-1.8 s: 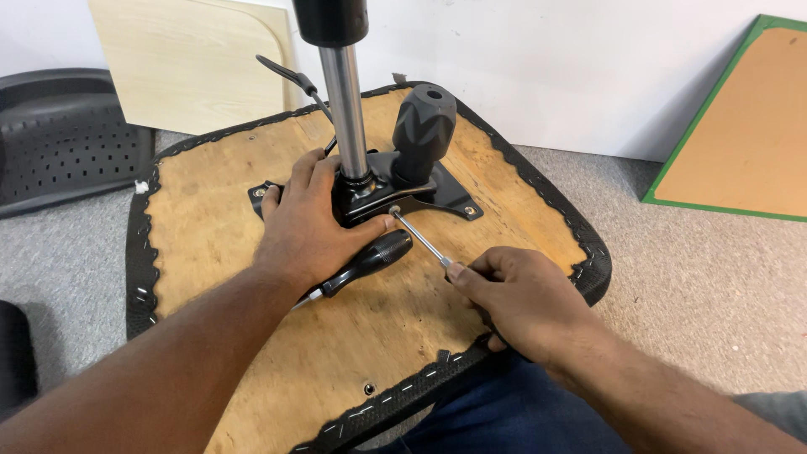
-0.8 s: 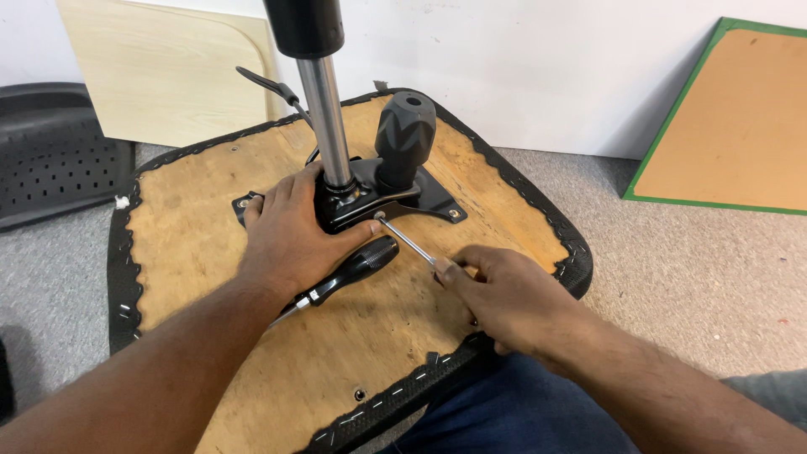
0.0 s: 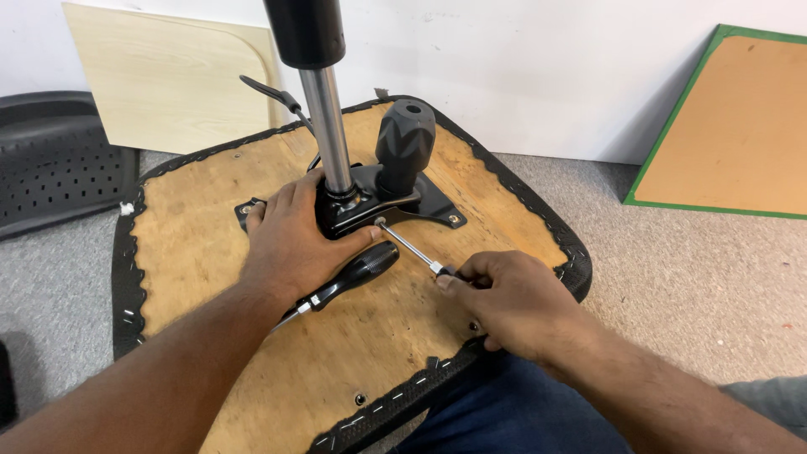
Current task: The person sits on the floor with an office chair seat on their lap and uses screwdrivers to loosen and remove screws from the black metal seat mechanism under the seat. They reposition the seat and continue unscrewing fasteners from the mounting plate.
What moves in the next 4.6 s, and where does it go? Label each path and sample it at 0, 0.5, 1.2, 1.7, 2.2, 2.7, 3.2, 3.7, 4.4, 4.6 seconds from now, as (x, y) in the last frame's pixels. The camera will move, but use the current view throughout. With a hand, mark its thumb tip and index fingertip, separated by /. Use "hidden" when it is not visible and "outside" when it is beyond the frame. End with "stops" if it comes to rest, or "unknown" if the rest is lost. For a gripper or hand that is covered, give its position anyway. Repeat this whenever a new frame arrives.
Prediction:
right hand: (436, 284)/(460, 301) (448, 273)/(468, 293) (431, 290)/(468, 287) (443, 294)/(467, 288) (450, 282)/(476, 289) (437, 273)/(468, 297) (444, 286)/(467, 305) (435, 283)/(461, 294) (438, 274)/(454, 295) (438, 292)/(466, 275)

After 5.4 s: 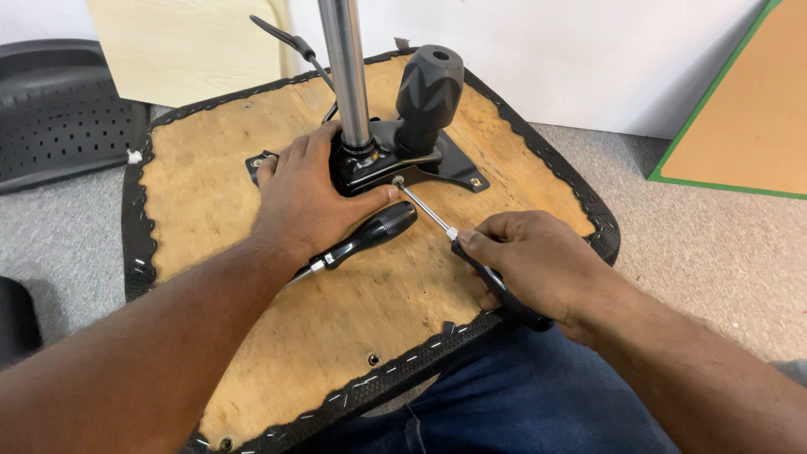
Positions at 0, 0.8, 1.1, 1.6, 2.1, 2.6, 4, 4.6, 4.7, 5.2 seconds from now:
right hand: (452, 229)/(456, 266) (439, 264)/(469, 254) (451, 243)/(463, 268) (453, 241)/(474, 250) (444, 241)/(473, 257) (445, 255)/(477, 254) (444, 246)/(474, 254) (449, 229)/(470, 264) (444, 245)/(476, 251) (438, 252)/(477, 244)

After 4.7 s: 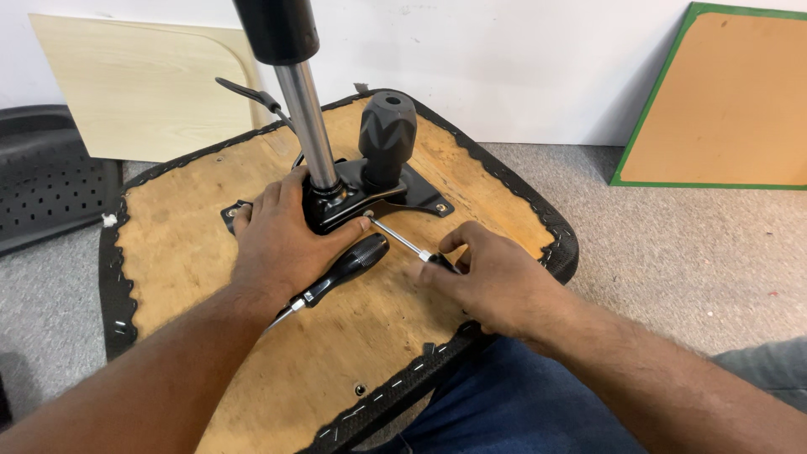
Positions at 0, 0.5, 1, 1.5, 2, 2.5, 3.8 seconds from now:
right hand: (420, 273)/(452, 275) (415, 281)/(453, 268) (416, 283)/(446, 277) (414, 278)/(452, 279) (418, 274)/(441, 288) (421, 274)/(432, 282) (414, 279)/(438, 270)

